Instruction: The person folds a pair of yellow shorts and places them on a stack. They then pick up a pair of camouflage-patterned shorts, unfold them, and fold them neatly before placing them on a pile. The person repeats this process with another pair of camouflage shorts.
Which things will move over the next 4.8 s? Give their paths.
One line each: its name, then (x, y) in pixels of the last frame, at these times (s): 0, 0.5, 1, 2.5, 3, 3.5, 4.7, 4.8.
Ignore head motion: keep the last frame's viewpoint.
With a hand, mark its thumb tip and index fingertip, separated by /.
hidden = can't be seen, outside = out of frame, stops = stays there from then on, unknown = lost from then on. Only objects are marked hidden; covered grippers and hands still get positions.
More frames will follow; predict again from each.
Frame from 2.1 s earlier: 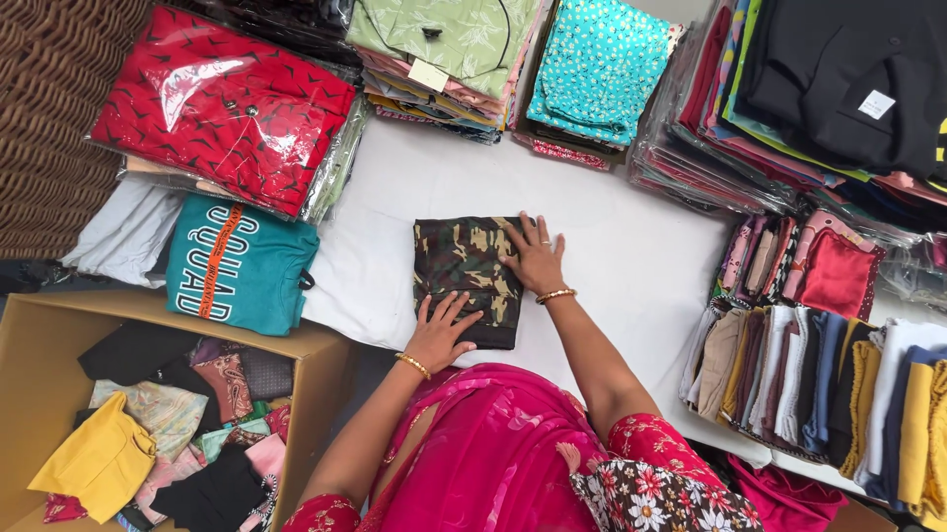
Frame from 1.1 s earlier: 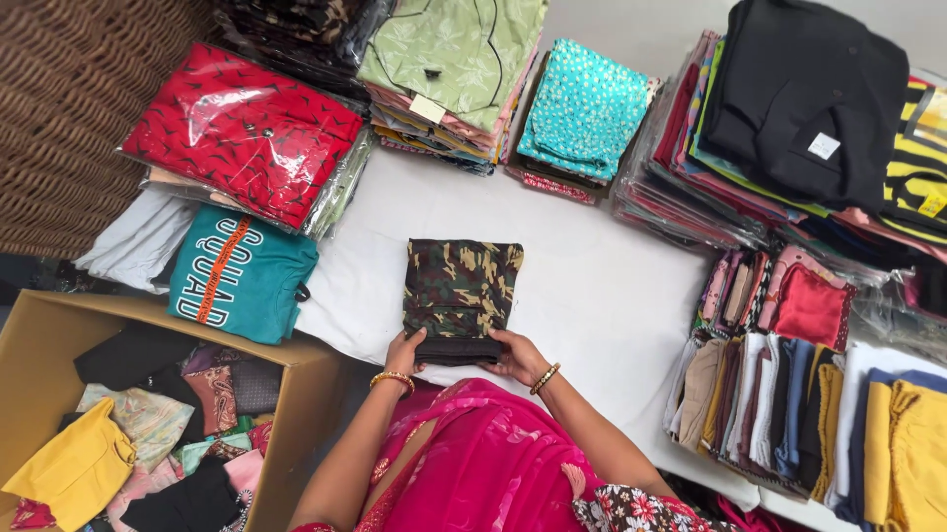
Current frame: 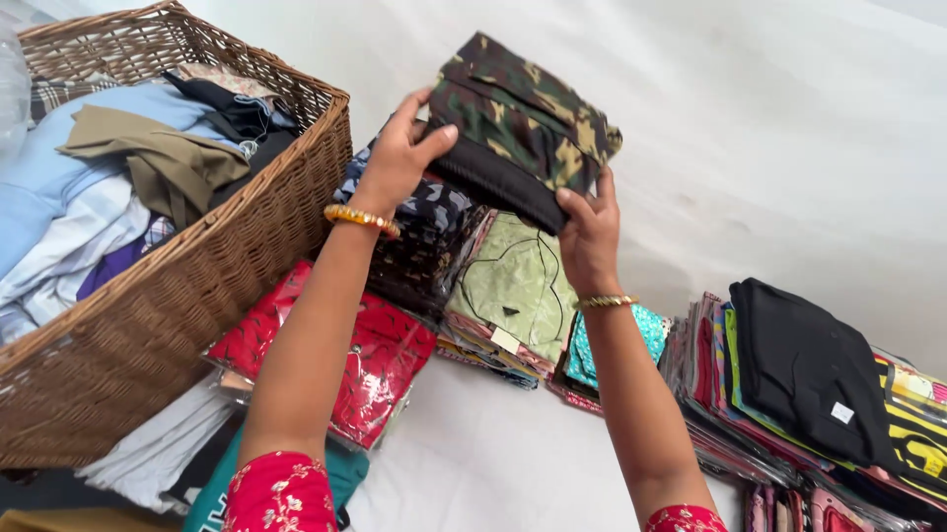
camouflage shorts with black waistband: (521, 130) (417, 162) (418, 152) hidden hidden hidden hidden hidden
left hand: (451, 137)/(448, 104) (361, 179)/(344, 157) (433, 200)/(438, 187) outside outside outside outside outside
right hand: (558, 198)/(581, 159) (435, 204)/(452, 187) (428, 298)/(445, 256) unknown

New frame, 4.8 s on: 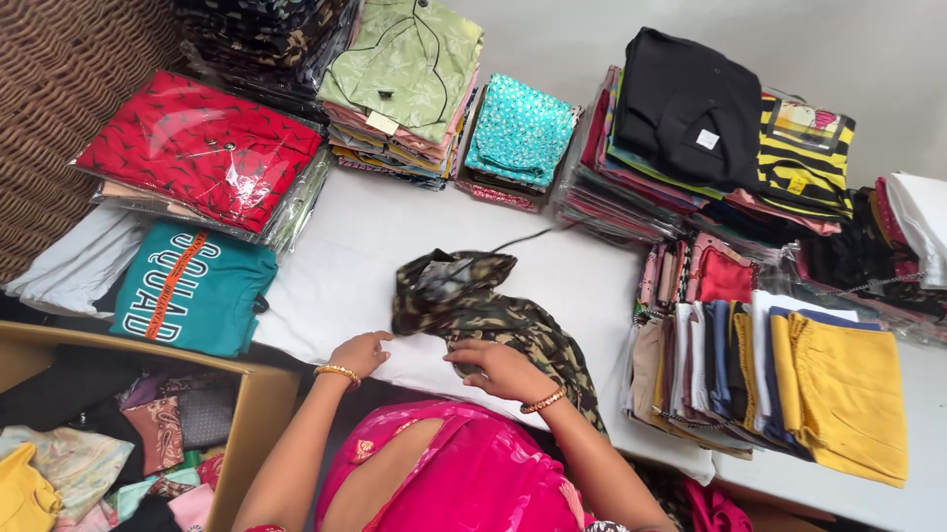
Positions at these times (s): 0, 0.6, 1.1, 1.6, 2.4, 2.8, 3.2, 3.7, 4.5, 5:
camouflage drawstring pants: (496, 318) (487, 321) (485, 279) (496, 268) (513, 260) (515, 260) (526, 272) (524, 271) (513, 267) (489, 267)
left hand: (389, 357)/(392, 340) (433, 315)/(425, 280) (379, 249)/(373, 234) (358, 336)/(357, 321) (429, 344)/(435, 319) (439, 370)/(444, 349) (412, 341)/(418, 333) (456, 342)/(464, 323) (412, 342)/(414, 329) (416, 350)/(405, 334)
right hand: (466, 386)/(449, 358) (536, 405)/(577, 346) (639, 306)/(638, 273) (579, 321)/(584, 286) (431, 296)/(419, 255) (471, 280)/(466, 263) (536, 324)/(538, 290) (465, 283)/(455, 251) (526, 318)/(513, 297) (530, 243)/(538, 235)

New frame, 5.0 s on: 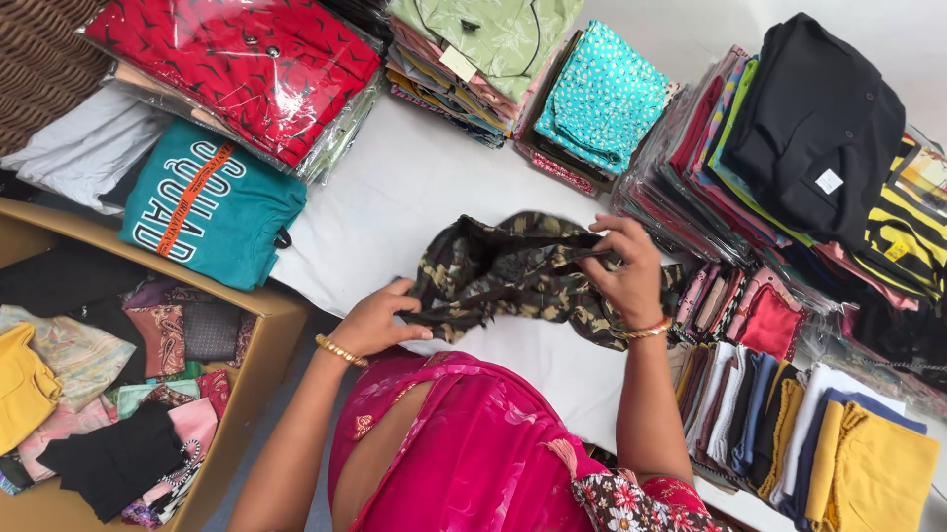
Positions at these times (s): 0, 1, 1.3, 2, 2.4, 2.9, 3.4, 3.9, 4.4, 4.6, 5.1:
camouflage drawstring pants: (533, 278) (571, 281) (583, 286) (542, 263) (535, 272) (542, 277) (623, 244) (524, 267) (510, 266) stops
left hand: (426, 334)/(415, 310) (464, 271)/(470, 263) (467, 287)/(460, 266) (473, 314)/(462, 296) (432, 265)/(411, 271) (437, 282)/(432, 254) (527, 122)/(551, 125) (398, 195)/(407, 191) (421, 265)/(399, 256) (425, 266)/(407, 270) (403, 235)/(378, 227)
right hand: (583, 258)/(596, 252) (488, 318)/(493, 263) (514, 268)/(520, 261) (564, 216)/(572, 215) (589, 225)/(606, 198) (605, 242)/(618, 216) (699, 271)/(719, 262) (469, 350)/(459, 316) (454, 356)/(440, 326) (454, 356)/(436, 328) (460, 348)/(442, 330)

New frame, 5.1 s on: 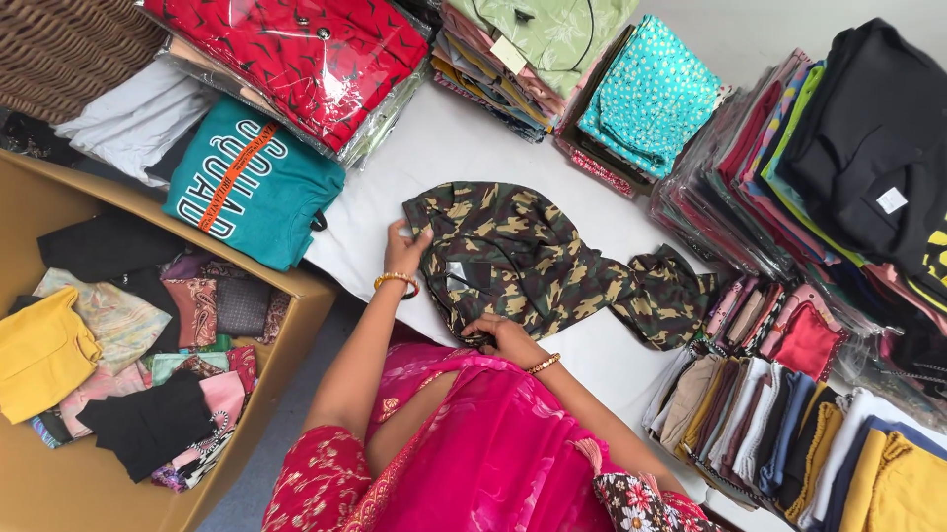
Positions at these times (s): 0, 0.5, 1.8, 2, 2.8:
camouflage drawstring pants: (540, 266) (564, 267) (598, 291) (598, 291) (523, 308)
left hand: (431, 234)/(407, 224) (463, 236)/(477, 214) (491, 275)/(488, 268) (492, 275)/(490, 269) (496, 293)/(507, 278)
right hand: (484, 351)/(467, 332) (511, 305)/(497, 295) (511, 288)/(516, 250) (510, 291)/(512, 257) (512, 329)/(507, 281)

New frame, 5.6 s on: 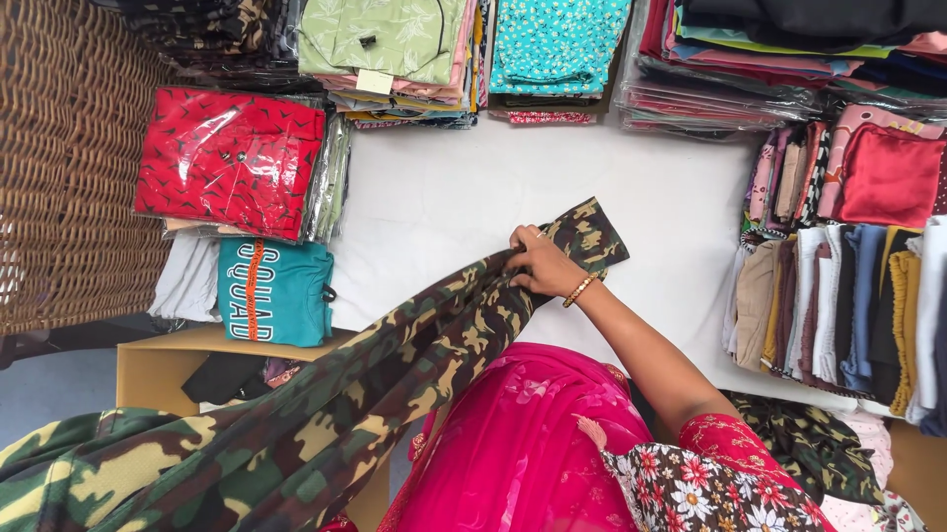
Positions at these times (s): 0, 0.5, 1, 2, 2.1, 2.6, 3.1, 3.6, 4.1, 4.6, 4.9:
camouflage drawstring pants: (326, 414) (302, 344) (409, 204) (592, 186) (581, 206) (503, 225) (498, 228) (500, 226) stops
right hand: (513, 284)/(506, 267) (612, 191)/(614, 182) (808, 158)/(805, 139) outside (895, 142)/outside (522, 282)/(507, 273) (605, 268)/(594, 239) (639, 245)/(642, 214) (650, 229)/(657, 216) (660, 219)/(674, 195) (623, 211)/(641, 199)

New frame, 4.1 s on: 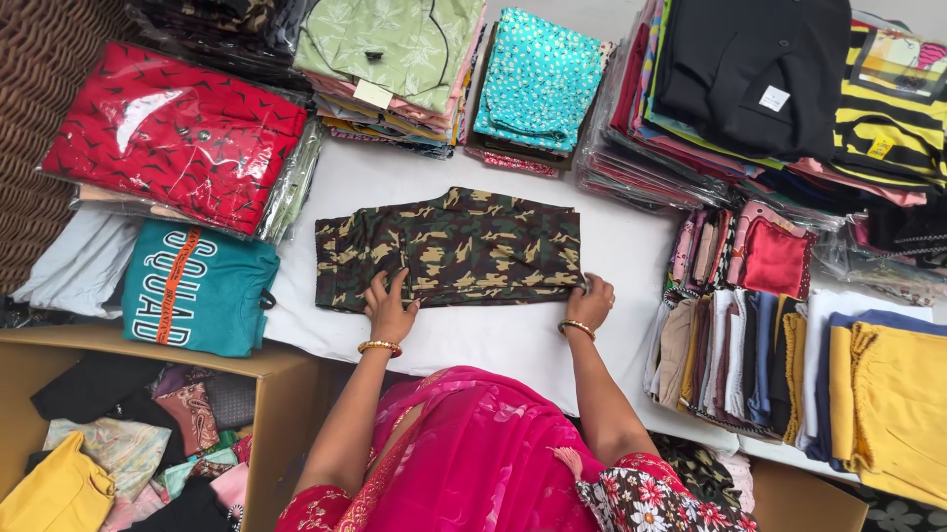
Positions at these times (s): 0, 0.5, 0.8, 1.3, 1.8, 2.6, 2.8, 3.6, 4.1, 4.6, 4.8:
camouflage drawstring pants: (453, 251) (458, 252) (453, 257) (413, 258) (398, 262) (388, 186) (407, 255) (413, 262) (413, 269) stops
left hand: (417, 307)/(405, 270) (416, 308)/(404, 272) (427, 294)/(423, 276) (382, 264)/(382, 264) (337, 289)/(317, 275) (406, 251)/(404, 208) (416, 319)/(430, 294) (403, 335)/(419, 311) (392, 324)/(365, 308) (390, 312)/(388, 308) (392, 312)/(382, 304)
right hand: (579, 285)/(586, 276) (588, 278)/(602, 260) (558, 265)/(573, 258) (423, 350)/(408, 298) (489, 317)/(486, 282) (498, 310)/(494, 281) (504, 312)/(501, 289) (464, 302)/(473, 278) (466, 304)/(482, 282) (451, 302)/(459, 302) (453, 308)/(455, 304)

